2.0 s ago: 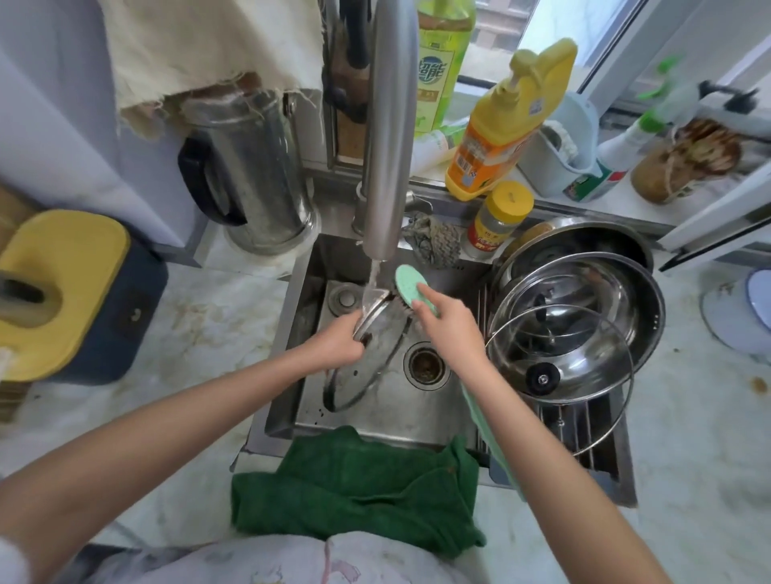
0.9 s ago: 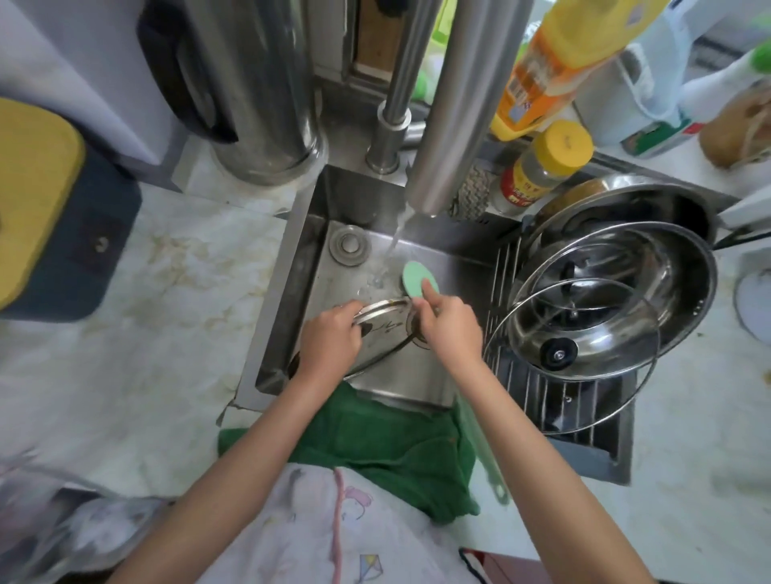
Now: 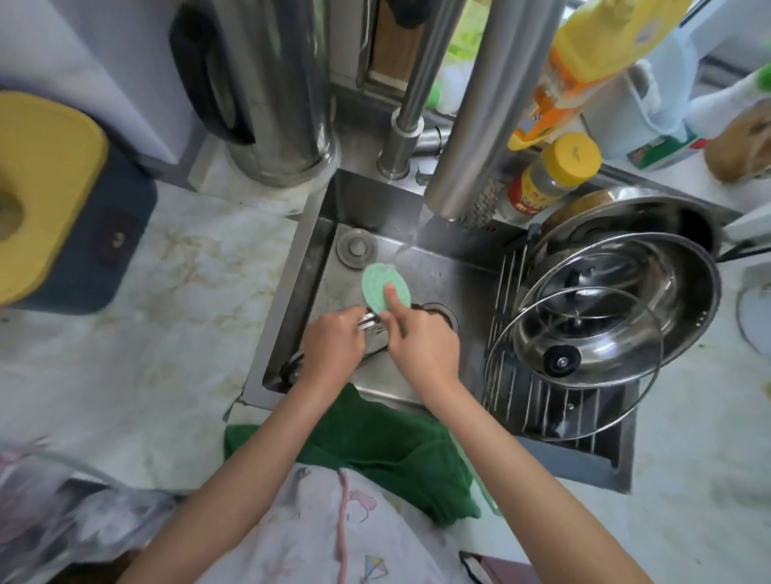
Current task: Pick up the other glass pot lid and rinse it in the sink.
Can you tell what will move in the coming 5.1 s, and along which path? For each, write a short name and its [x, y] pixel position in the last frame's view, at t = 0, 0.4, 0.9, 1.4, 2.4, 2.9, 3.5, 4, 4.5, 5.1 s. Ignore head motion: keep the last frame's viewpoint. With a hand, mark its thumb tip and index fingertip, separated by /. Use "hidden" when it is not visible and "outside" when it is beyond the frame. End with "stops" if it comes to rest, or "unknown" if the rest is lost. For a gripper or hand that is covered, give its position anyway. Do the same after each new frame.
glass pot lid with black knob: [367, 342] [371, 339] [368, 340] [369, 340] [369, 343] [362, 338] [372, 311] [371, 332] [374, 339] [373, 342]
mint green long-handled dish brush: [385, 288] [413, 279] [430, 287] [426, 285] [417, 282] [434, 291] [443, 265] [440, 274] [441, 281] [442, 282]
left hand: [351, 334]/[366, 320] [351, 337]/[366, 321] [349, 327]/[364, 313] [349, 326]/[364, 311] [348, 321]/[364, 309] [339, 316]/[352, 302] [351, 300]/[371, 270] [368, 297]/[372, 292] [374, 300]/[377, 299] [367, 305]/[370, 310]
right hand: [389, 309]/[389, 283] [411, 296]/[414, 270] [430, 303]/[435, 279] [422, 305]/[428, 275] [410, 304]/[421, 274] [409, 311]/[426, 313] [413, 288]/[430, 284] [404, 296]/[425, 293] [405, 303]/[420, 306] [405, 304]/[419, 307]

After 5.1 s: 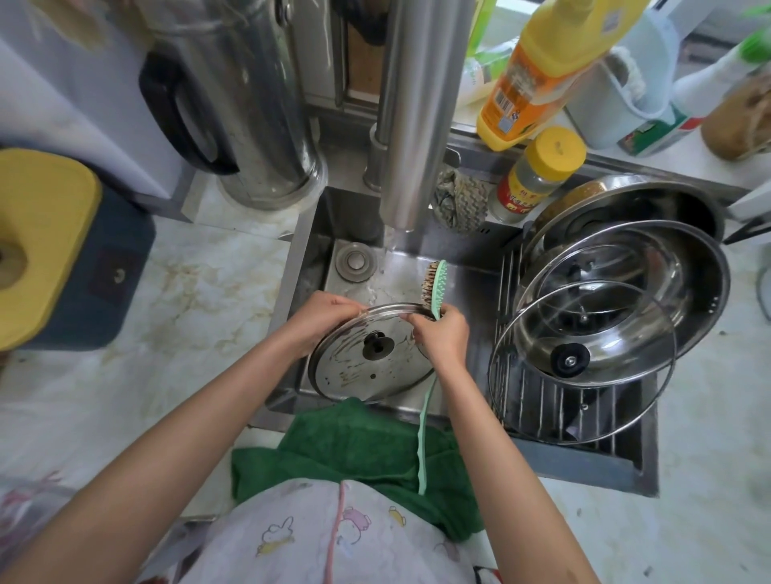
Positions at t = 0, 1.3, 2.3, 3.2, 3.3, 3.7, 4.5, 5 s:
glass pot lid with black knob: [372, 354] [373, 349] [378, 321] [378, 328] [381, 329] [379, 336] [376, 320] [338, 297]
mint green long-handled dish brush: [437, 288] [438, 283] [452, 262] [457, 272] [460, 274] [451, 272] [415, 212] [403, 273]
left hand: [362, 318]/[367, 323] [367, 312]/[361, 322] [372, 289]/[376, 283] [384, 295]/[375, 298] [375, 303]/[378, 297] [348, 330]/[350, 326] [339, 326]/[368, 283] [292, 321]/[295, 253]
right hand: [402, 313]/[417, 315] [402, 310]/[418, 310] [409, 288]/[427, 287] [411, 295]/[428, 296] [414, 299]/[430, 297] [409, 304]/[425, 300] [378, 236]/[402, 233] [411, 295]/[398, 262]

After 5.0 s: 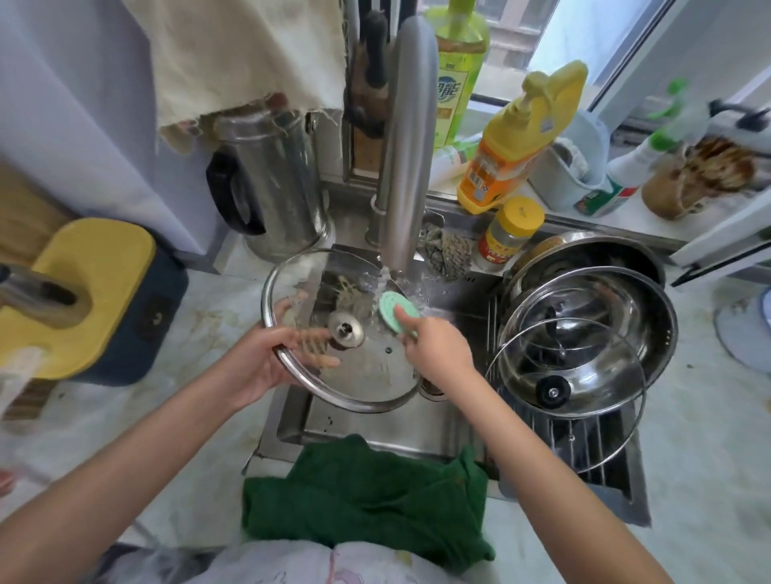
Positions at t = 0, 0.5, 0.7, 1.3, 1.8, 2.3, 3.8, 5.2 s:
glass pot lid with black knob: [346, 330] [340, 313] [331, 304] [360, 304] [407, 306] [389, 318] [387, 366] [382, 358]
mint green long-handled dish brush: [399, 312] [352, 325] [388, 322] [475, 312] [510, 266] [440, 262] [381, 292] [415, 285]
left hand: [308, 348]/[310, 295] [310, 339]/[305, 286] [298, 332]/[292, 284] [296, 347]/[315, 279] [411, 376]/[419, 347] [362, 289]/[343, 286] [365, 323]/[373, 311] [363, 323]/[358, 313]
right hand: [406, 331]/[395, 304] [364, 352]/[350, 317] [399, 345]/[385, 315] [432, 321]/[422, 333] [458, 301]/[460, 309] [446, 281]/[453, 253] [392, 306]/[389, 281] [408, 298]/[402, 268]

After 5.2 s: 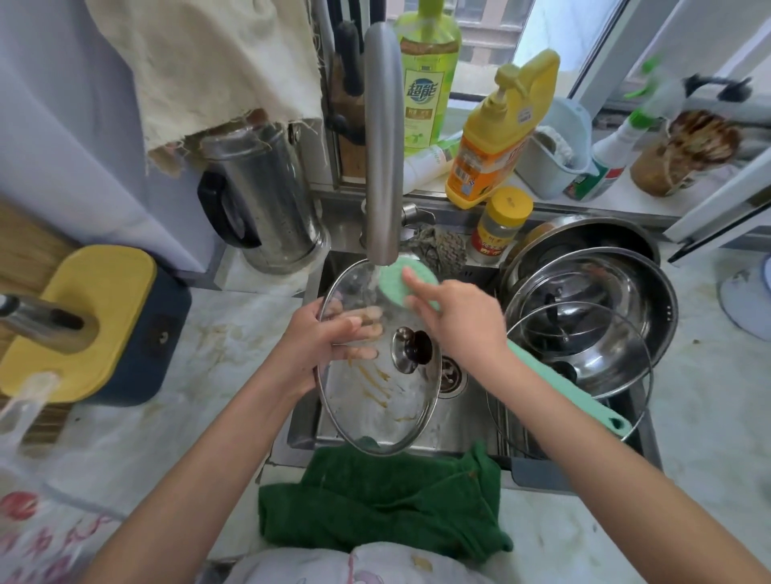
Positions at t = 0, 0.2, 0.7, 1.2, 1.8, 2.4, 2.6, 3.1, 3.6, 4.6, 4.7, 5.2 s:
glass pot lid with black knob: [381, 355] [375, 355] [376, 359] [373, 364] [379, 350] [353, 340] [353, 341] [358, 343] [359, 335] [396, 313] [396, 317] [390, 357]
mint green long-handled dish brush: [407, 282] [386, 295] [408, 282] [391, 299] [400, 274] [383, 286] [374, 287] [395, 280] [383, 285] [500, 322] [502, 329] [423, 275]
left hand: [360, 323]/[354, 313] [359, 323]/[340, 311] [358, 325]/[348, 312] [358, 330]/[350, 319] [354, 316]/[340, 310] [296, 268]/[305, 291] [297, 267]/[311, 290] [300, 262]/[323, 298] [305, 259]/[332, 295] [342, 338]/[356, 291] [356, 351]/[360, 289] [346, 376]/[370, 319]
right hand: [402, 295]/[394, 266] [392, 308]/[380, 280] [405, 300]/[393, 271] [392, 312]/[383, 283] [394, 287]/[387, 260] [418, 288]/[382, 267] [406, 283]/[368, 273] [434, 260]/[380, 266] [426, 273]/[376, 280] [487, 328]/[462, 319] [476, 323]/[453, 329] [439, 275]/[425, 256]

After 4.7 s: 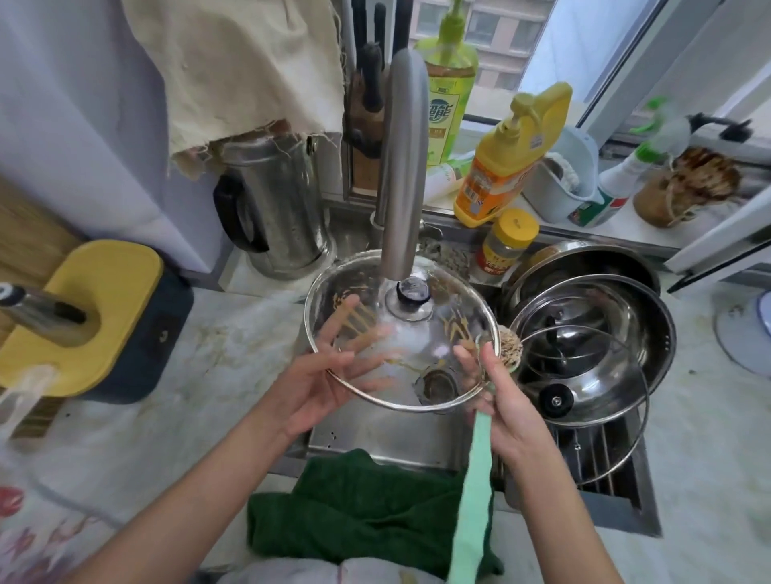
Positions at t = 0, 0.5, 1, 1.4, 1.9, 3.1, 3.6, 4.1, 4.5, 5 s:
glass pot lid with black knob: [402, 331] [394, 371] [400, 369] [393, 363] [395, 373] [407, 375] [401, 376] [397, 373] [392, 373] [391, 355]
mint green long-handled dish brush: [506, 349] [430, 291] [385, 290] [416, 279] [401, 283] [379, 283] [358, 289] [372, 286] [369, 294] [388, 339]
left hand: [362, 363]/[368, 301] [352, 388]/[376, 332] [353, 388]/[384, 332] [338, 372]/[382, 328] [342, 381]/[382, 331] [369, 376]/[394, 337] [366, 377]/[391, 326] [373, 381]/[386, 327] [380, 379]/[393, 328] [376, 378]/[391, 338]
right hand: [481, 342]/[457, 346] [446, 292]/[432, 272] [411, 308]/[384, 282] [428, 297]/[400, 269] [424, 297]/[394, 272] [404, 297]/[376, 273] [382, 304]/[355, 281] [388, 303]/[365, 275] [387, 311]/[363, 278] [401, 366]/[376, 330]

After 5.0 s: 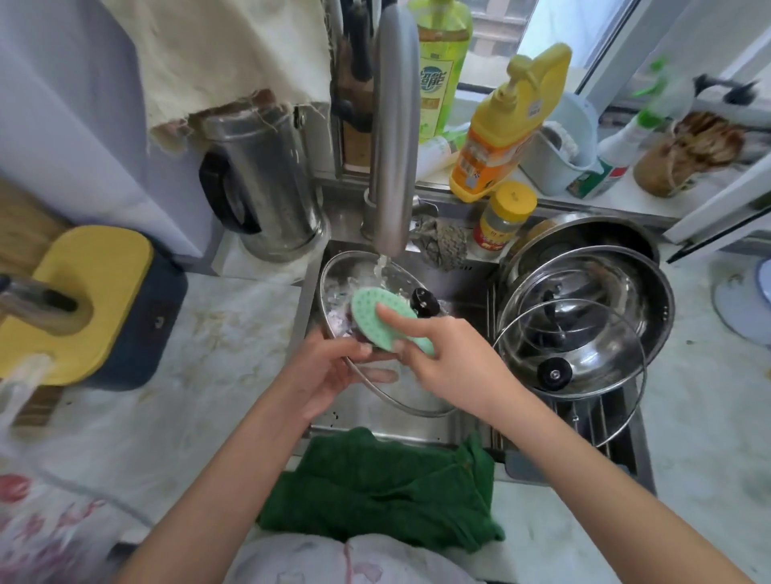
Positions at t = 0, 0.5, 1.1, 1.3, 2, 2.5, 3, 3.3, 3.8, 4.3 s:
glass pot lid with black knob: [388, 334] [386, 315] [392, 318] [397, 313] [375, 321] [377, 322] [372, 324] [388, 330] [400, 337] [382, 321]
mint green long-handled dish brush: [384, 318] [394, 292] [402, 300] [416, 319] [387, 307] [387, 306] [381, 275] [400, 282] [408, 284] [390, 310]
left hand: [374, 357]/[387, 316] [377, 341]/[383, 283] [386, 349]/[387, 293] [387, 347]/[390, 287] [364, 346]/[368, 289] [364, 352]/[370, 294] [356, 350]/[376, 289] [379, 357]/[397, 295] [390, 362]/[401, 304] [374, 357]/[393, 303]
right hand: [398, 344]/[372, 308] [405, 302]/[386, 269] [415, 307]/[391, 277] [428, 321]/[399, 292] [402, 315]/[380, 287] [402, 311]/[381, 281] [384, 290]/[376, 257] [402, 294]/[394, 260] [413, 292]/[404, 264] [388, 326]/[376, 288]

